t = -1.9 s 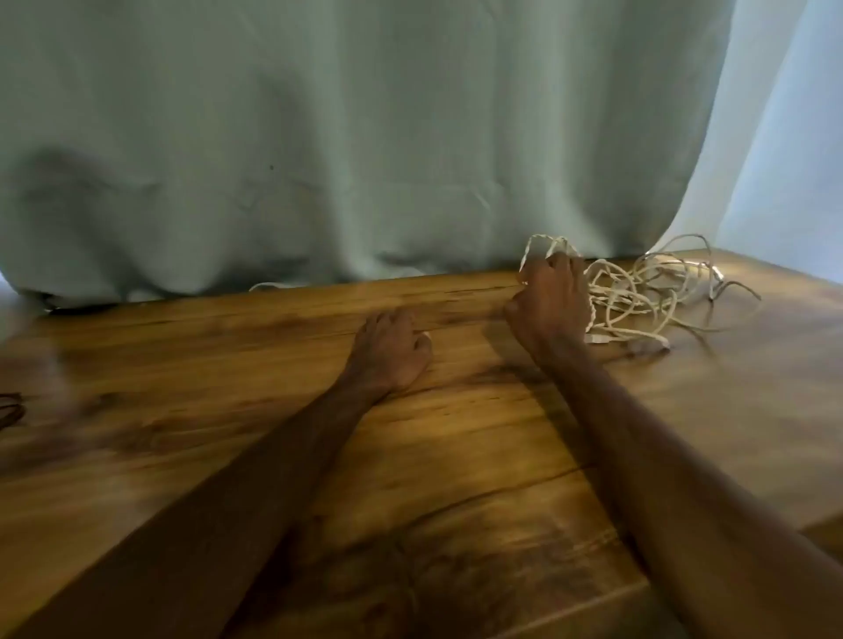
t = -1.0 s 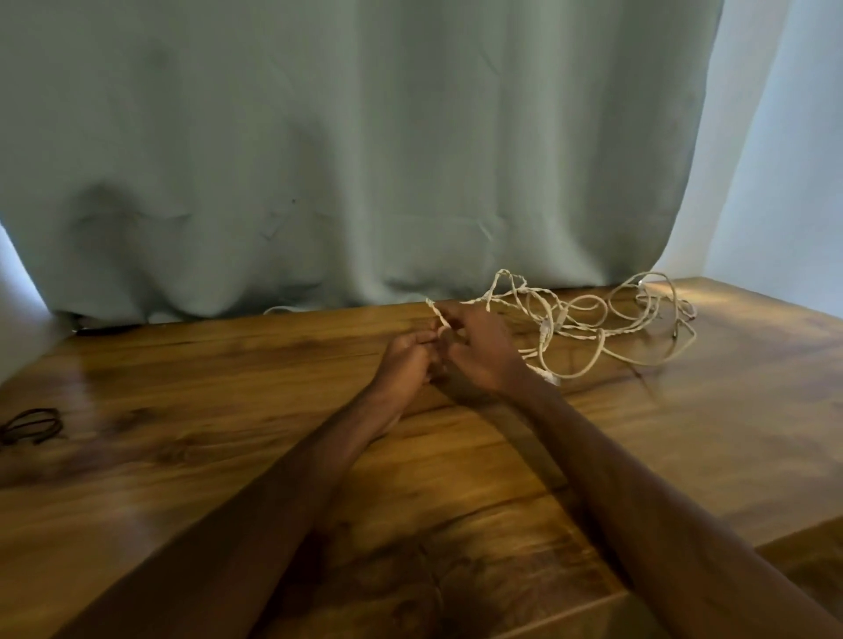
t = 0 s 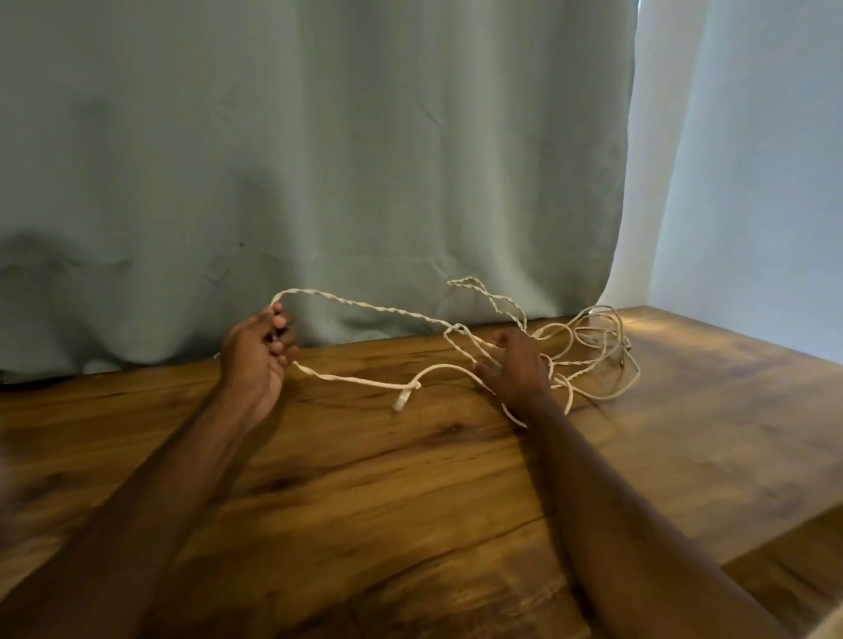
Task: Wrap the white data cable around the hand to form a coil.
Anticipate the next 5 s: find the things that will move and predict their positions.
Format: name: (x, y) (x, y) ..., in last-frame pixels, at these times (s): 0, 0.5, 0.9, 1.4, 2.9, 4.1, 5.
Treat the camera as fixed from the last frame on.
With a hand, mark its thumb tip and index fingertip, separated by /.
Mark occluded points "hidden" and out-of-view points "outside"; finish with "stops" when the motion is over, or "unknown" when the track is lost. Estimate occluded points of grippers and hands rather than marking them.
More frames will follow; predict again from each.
twisted white data cable: (389, 311) (379, 296) (380, 292) (371, 334) (376, 329) (346, 287) (344, 369)
loose tangle of white cables: (573, 353) (557, 356) (557, 359) (578, 366) (588, 371) stops
left hand: (278, 318)/(280, 309) (304, 309)/(319, 301) (289, 309)/(293, 294) (289, 320)/(297, 314) (302, 295)/(308, 302) (317, 313)/(326, 307) (386, 348)/(380, 352)
right hand: (473, 367)/(498, 340) (398, 366)/(387, 344) (431, 385)/(416, 388) (433, 355)/(426, 332) (427, 338)/(436, 352) (449, 337)/(459, 360) (423, 359)/(387, 335)

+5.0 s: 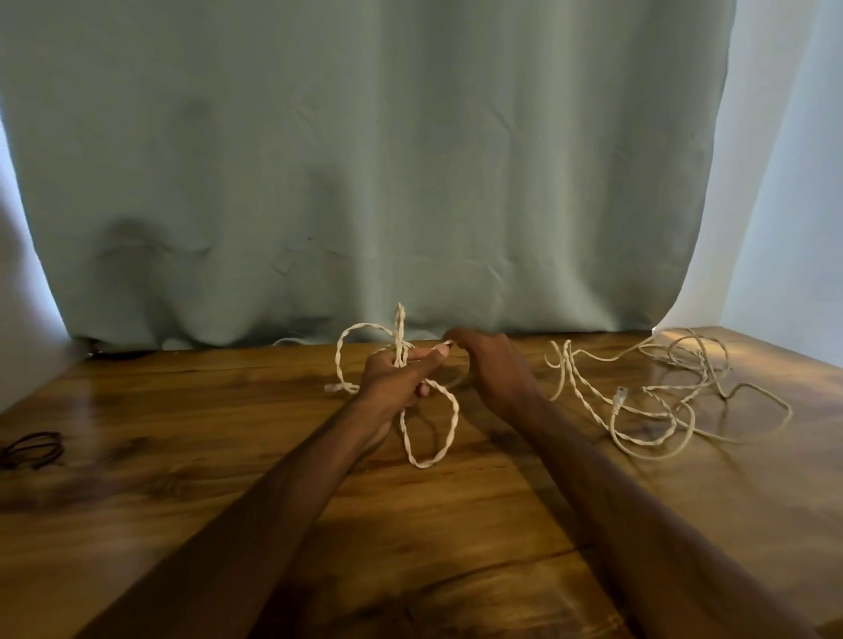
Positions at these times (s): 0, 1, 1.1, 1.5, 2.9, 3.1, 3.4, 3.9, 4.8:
twisted white data cable: (400, 366) (389, 372) (390, 373) (394, 373) (447, 431) (464, 431) (445, 484) (385, 381) (400, 383)
loose tangle of white cables: (665, 393) (641, 387) (620, 373) (573, 356) (561, 363) stops
left hand: (444, 349)/(436, 353) (410, 358)/(408, 349) (412, 360)/(410, 351) (416, 358)/(415, 351) (280, 323)/(292, 340) (316, 342)/(342, 362) (317, 348)/(331, 369) (231, 336)/(243, 338) (222, 314)/(223, 326)
right hand: (479, 364)/(444, 336) (496, 392)/(543, 383) (491, 385)/(524, 378) (456, 382)/(465, 352) (414, 330)/(420, 363) (424, 352)/(423, 339) (336, 371)/(327, 318) (333, 456)/(368, 472) (437, 394)/(450, 381)

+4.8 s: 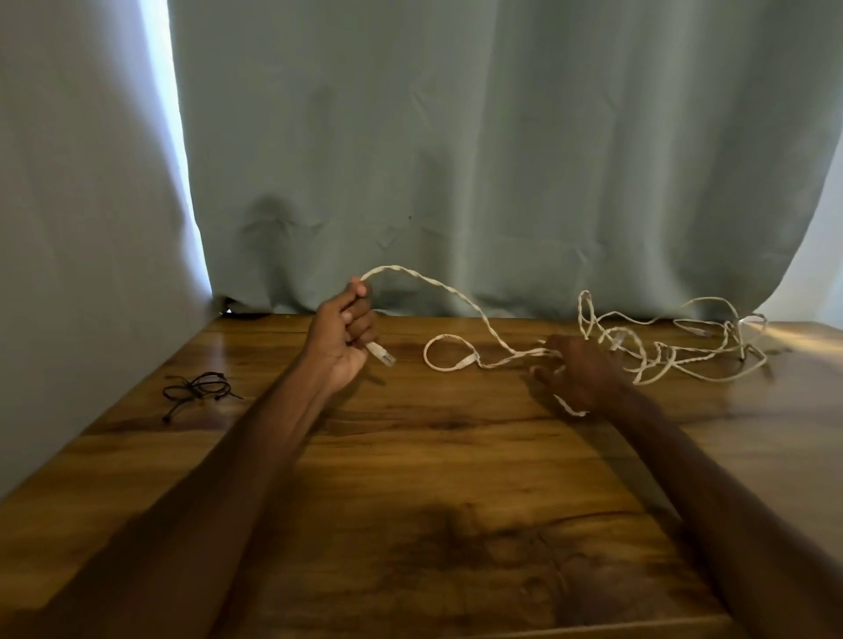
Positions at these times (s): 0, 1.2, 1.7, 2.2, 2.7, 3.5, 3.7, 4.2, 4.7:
twisted white data cable: (507, 353) (549, 431) (561, 449) (456, 411) (487, 437) (506, 431) (520, 423) (516, 431) (503, 434)
left hand: (359, 282)/(365, 292) (512, 366)/(533, 350) (485, 373)/(513, 332) (446, 344)/(448, 305) (430, 344)/(437, 315) (488, 349)/(461, 374) (497, 332)/(511, 342) (485, 315)/(502, 306) (485, 319)/(501, 309)

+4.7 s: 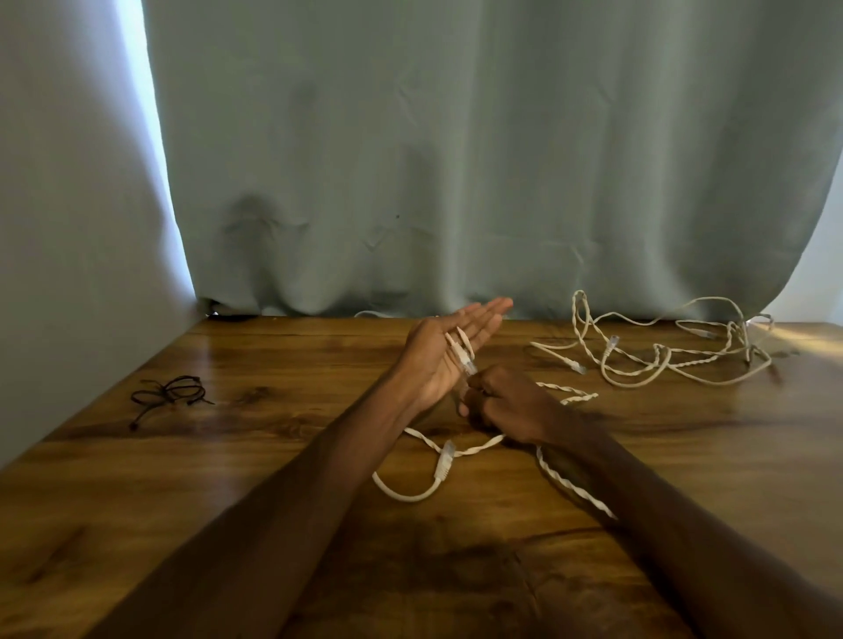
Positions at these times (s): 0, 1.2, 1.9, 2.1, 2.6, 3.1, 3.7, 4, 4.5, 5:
twisted white data cable: (487, 441) (526, 465) (534, 461) (523, 473) (506, 486) (490, 444) (486, 370) (482, 376) (448, 373) (458, 367)
left hand: (469, 320)/(486, 310) (502, 340)/(491, 371) (535, 329)/(552, 335) (492, 308)/(517, 304) (458, 317)/(466, 305) (420, 318)/(420, 302) (495, 314)/(511, 374) (495, 323)/(536, 333) (446, 315)/(456, 321) (465, 350)/(474, 371)
right hand: (465, 392)/(463, 416) (519, 328)/(512, 324) (515, 373)/(516, 359) (477, 375)/(488, 368) (449, 384)/(453, 385) (469, 353)/(462, 375) (503, 317)/(502, 343) (487, 367)/(484, 392) (454, 388)/(450, 406) (468, 366)/(467, 380)

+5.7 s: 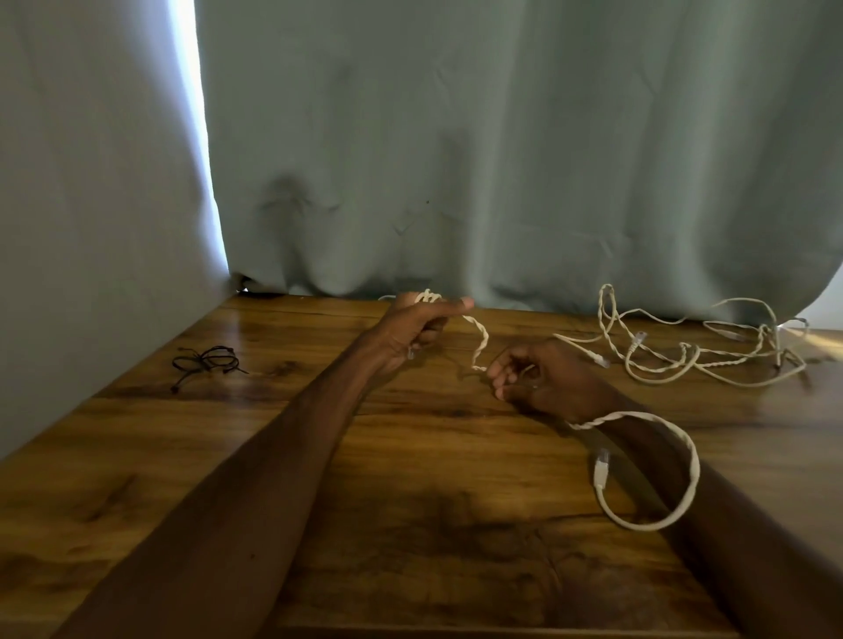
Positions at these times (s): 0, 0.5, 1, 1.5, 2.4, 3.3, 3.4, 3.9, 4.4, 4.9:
twisted white data cable: (479, 349) (456, 325) (476, 332) (471, 311) (504, 349) (459, 370) (467, 373) (494, 350) (458, 326) (480, 333)
left hand: (469, 305)/(446, 321) (449, 304)/(432, 308) (506, 308)/(496, 318) (504, 296)/(494, 323) (531, 300)/(558, 313) (460, 291)/(473, 296) (468, 294)/(482, 299) (508, 319)/(478, 367) (446, 314)/(418, 331) (498, 321)/(481, 355)
right hand: (503, 396)/(493, 380) (542, 347)/(527, 332) (506, 315)/(495, 313) (531, 303)/(507, 306) (515, 344)/(506, 362) (457, 378)/(461, 402) (457, 376)/(465, 398) (498, 351)/(505, 350) (538, 379)/(535, 380) (512, 340)/(509, 351)

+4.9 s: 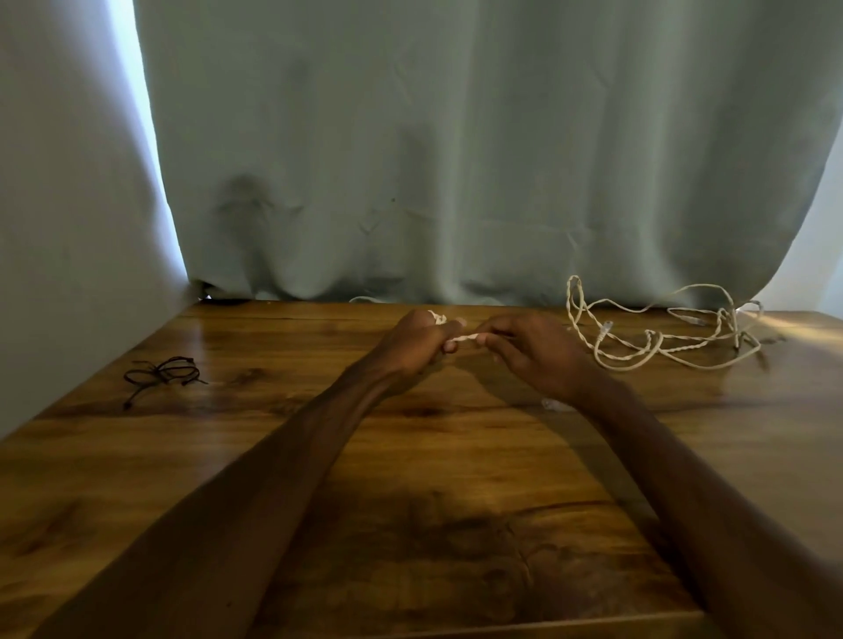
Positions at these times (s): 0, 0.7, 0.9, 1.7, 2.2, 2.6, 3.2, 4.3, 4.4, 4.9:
twisted white data cable: (448, 329) (468, 337) (441, 329) (439, 331) (451, 347) (454, 342) (481, 348) (442, 362) (443, 361) (453, 361)
left hand: (466, 317)/(450, 352) (494, 300)/(472, 310) (461, 291)/(471, 288) (445, 320)/(458, 352) (484, 319)/(456, 342) (478, 298)/(484, 310) (513, 308)/(529, 320) (457, 341)/(476, 355) (470, 325)/(487, 349) (473, 288)/(498, 356)
right hand: (480, 335)/(478, 346) (480, 352)/(470, 361) (460, 366)/(454, 377) (468, 338)/(460, 336) (496, 339)/(483, 329) (474, 354)/(467, 340) (475, 343)/(470, 335) (451, 367)/(459, 343) (450, 364)/(464, 336) (460, 331)/(445, 338)

